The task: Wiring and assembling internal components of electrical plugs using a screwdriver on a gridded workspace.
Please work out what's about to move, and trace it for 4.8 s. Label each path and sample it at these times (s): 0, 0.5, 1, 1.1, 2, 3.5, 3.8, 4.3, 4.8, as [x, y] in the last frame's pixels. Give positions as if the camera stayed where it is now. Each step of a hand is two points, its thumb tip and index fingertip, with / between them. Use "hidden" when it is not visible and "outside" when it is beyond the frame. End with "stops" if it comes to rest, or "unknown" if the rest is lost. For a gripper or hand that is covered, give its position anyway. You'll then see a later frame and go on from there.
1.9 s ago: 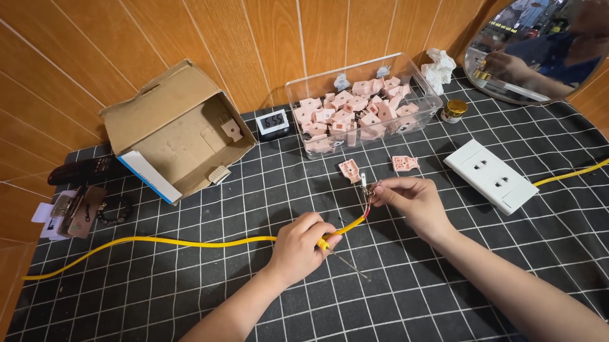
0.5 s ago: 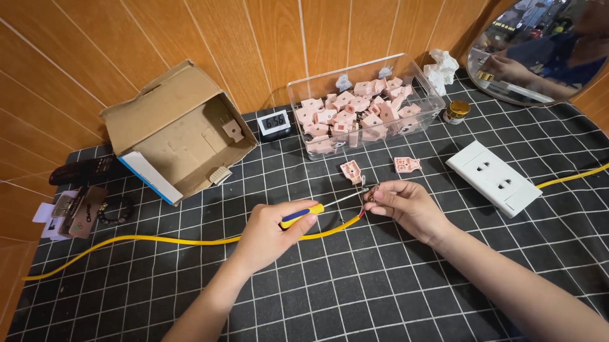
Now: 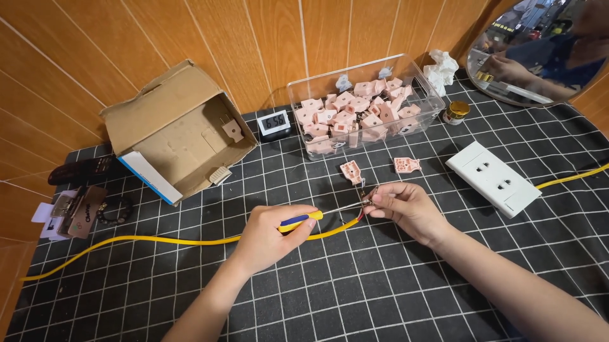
yellow and blue screwdriver: [318, 215] [320, 213] [321, 212] [321, 216] [313, 202] [293, 197] stops
pink plug casing half: [406, 165] [406, 165] [406, 165] [406, 165] [406, 165] [381, 195] [381, 195] [375, 195] [375, 198]
metal plug prong: [369, 198] [369, 198] [368, 199] [368, 199] [367, 195] [377, 181] [380, 180] [381, 185] [381, 190]
left hand: [313, 221]/[318, 208] [311, 221]/[322, 209] [319, 224]/[323, 211] [319, 223]/[320, 209] [310, 214]/[317, 212] [336, 233]/[350, 220] [334, 232]/[351, 223] [331, 233]/[351, 226] [329, 236]/[350, 229]
right hand: [375, 197]/[371, 195] [372, 199]/[369, 196] [373, 200]/[368, 197] [373, 200]/[368, 198] [371, 196]/[366, 195] [372, 199]/[364, 194] [376, 203]/[361, 186] [377, 206]/[356, 188] [371, 198]/[356, 192]

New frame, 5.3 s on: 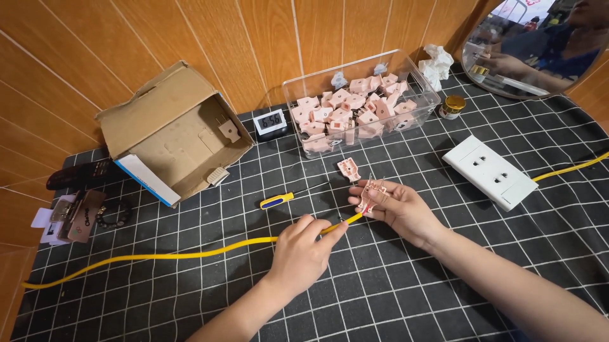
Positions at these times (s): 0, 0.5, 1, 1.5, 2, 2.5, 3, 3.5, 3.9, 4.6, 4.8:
pink plug casing half: [372, 194] [369, 194] [361, 202] [360, 210] [360, 210] [361, 205] [362, 202] [369, 201] [370, 199] [373, 199] hidden
pink plug casing half: [348, 169] [348, 169] [348, 169] [348, 169] [348, 169] [350, 170] [340, 185] [360, 197] [365, 196] stops
left hand: [327, 234]/[347, 224] [330, 239]/[347, 226] [350, 205]/[355, 194] [361, 197]/[362, 188] [359, 197]/[361, 191] [344, 183]/[350, 173] [339, 200]/[339, 184] [359, 211]/[362, 184] [361, 209]/[368, 192] [360, 213]/[367, 199] [364, 217]/[373, 191]
right hand: [370, 193]/[356, 182] [368, 194]/[354, 186] [356, 200]/[346, 196] [348, 204]/[342, 212] [347, 205]/[347, 215] [354, 200]/[344, 204] [356, 197]/[344, 200] [358, 196]/[350, 198] [363, 196]/[353, 196] [358, 206]/[351, 189] [355, 208]/[351, 195]

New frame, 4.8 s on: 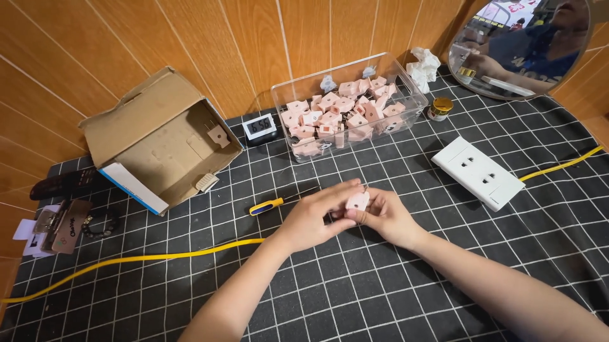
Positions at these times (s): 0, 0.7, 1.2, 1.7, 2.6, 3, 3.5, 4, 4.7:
yellow and blue screwdriver: [279, 201] [279, 201] [279, 201] [279, 201] [279, 201] [279, 201] [283, 199] [287, 196] [297, 208]
pink plug casing half: hidden hidden hidden [355, 198] [384, 168] [385, 177] [382, 172] stops
pink plug casing half: [358, 201] [346, 201] [354, 190] [331, 178] [329, 190] stops
metal plug prong: hidden hidden hidden hidden [344, 164] [359, 167] [362, 183] [361, 186] [357, 190]
metal plug prong: hidden hidden hidden hidden [334, 163] [350, 172] [351, 180] [352, 183] [352, 185]
left hand: [354, 221]/[362, 194] [343, 189]/[350, 204] [350, 204]/[344, 172] [341, 198]/[329, 161] [346, 201]/[338, 202] [351, 206]/[347, 198] [310, 211]/[306, 194] [295, 204]/[291, 194] [306, 214]/[310, 210]
right hand: [344, 211]/[341, 198] [341, 210]/[333, 209] [347, 199]/[341, 199] [359, 180]/[341, 192] [380, 169]/[371, 164] [368, 182]/[375, 163] [365, 186]/[361, 183] [364, 188]/[360, 186] [363, 190]/[359, 189]

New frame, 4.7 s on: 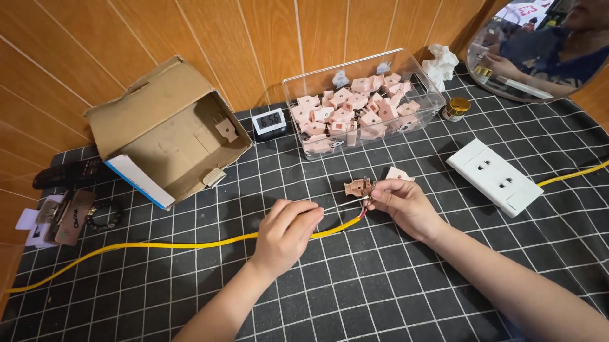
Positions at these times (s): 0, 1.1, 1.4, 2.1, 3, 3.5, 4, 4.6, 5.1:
yellow and blue screwdriver: [321, 213] [324, 217] [317, 215] [335, 247] [322, 226] [318, 214] [314, 217] [321, 213] [338, 248]
metal plug prong: [364, 186] [365, 185] [364, 185] [362, 182] [372, 193] [372, 194] [372, 194] [375, 197] [376, 192]
left hand: [319, 215]/[324, 211] [322, 219]/[326, 205] [317, 214]/[317, 202] [324, 238]/[330, 227] [329, 234]/[326, 209] [310, 216]/[321, 205] [305, 219]/[323, 211] [315, 214]/[323, 198] [336, 240]/[332, 225]

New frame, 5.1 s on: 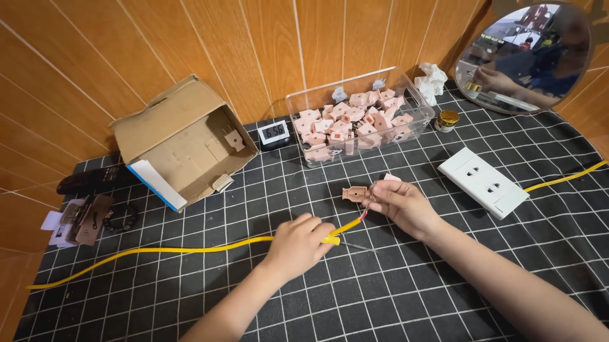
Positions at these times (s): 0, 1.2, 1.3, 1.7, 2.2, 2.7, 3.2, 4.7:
yellow and blue screwdriver: [334, 240] [320, 220] [349, 258] [345, 256] [324, 227] [327, 248] [338, 253] [328, 221]
yellow electrical cable: [204, 250] [137, 232] stops
pink plug casing half: [392, 178] [392, 178] [392, 178] [392, 178] [392, 184] [359, 227] [362, 237] [380, 201]
metal plug prong: [371, 195] [359, 213] [356, 236] [353, 239] [339, 220] [342, 229] [347, 235] [370, 196]
left hand: [335, 239]/[331, 225] [312, 218]/[312, 203] [340, 240]/[346, 225] [344, 243]/[351, 237] [329, 225]/[332, 219] [337, 230]/[339, 227] [341, 238]/[344, 233] [327, 224]/[326, 217]
right hand: [375, 188]/[371, 187] [363, 216]/[359, 212] [359, 231]/[353, 225] [352, 239]/[345, 232] [388, 190]/[395, 169] [363, 221]/[353, 234] [347, 247]/[354, 256] [371, 204]/[367, 195]

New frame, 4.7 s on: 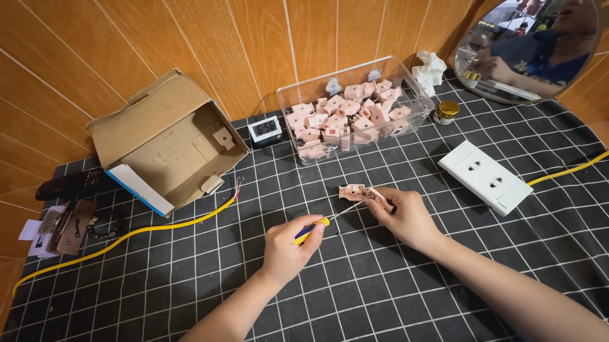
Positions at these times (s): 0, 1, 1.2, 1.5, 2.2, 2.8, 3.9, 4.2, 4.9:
yellow and blue screwdriver: [324, 222] [327, 221] [329, 219] [329, 219] [326, 220] [314, 216] [324, 235] [315, 232] [326, 242]
pink plug casing half: [379, 199] [381, 200] [380, 201] [380, 201] [386, 197] [387, 189] [368, 216] [363, 216] [355, 235]
metal plug prong: [370, 205] [370, 205] [370, 205] [370, 205] [370, 205] [370, 205] [339, 229] [328, 230] [340, 237]
metal plug prong: [368, 194] [369, 194] [369, 195] [369, 196] [371, 189] hidden hidden [345, 224] hidden
left hand: [324, 226]/[322, 218] [327, 229]/[327, 216] [328, 229]/[329, 216] [327, 229]/[330, 220] [329, 230]/[329, 215] [323, 219]/[320, 207] [335, 240]/[338, 227] [327, 231]/[331, 222] [334, 234]/[340, 233]
right hand: [369, 202]/[365, 192] [374, 203]/[374, 204] [374, 204]/[373, 205] [375, 205]/[376, 209] [377, 202]/[375, 200] [377, 182]/[370, 194] [363, 214]/[348, 225] [357, 213]/[358, 231] [351, 221]/[356, 248]

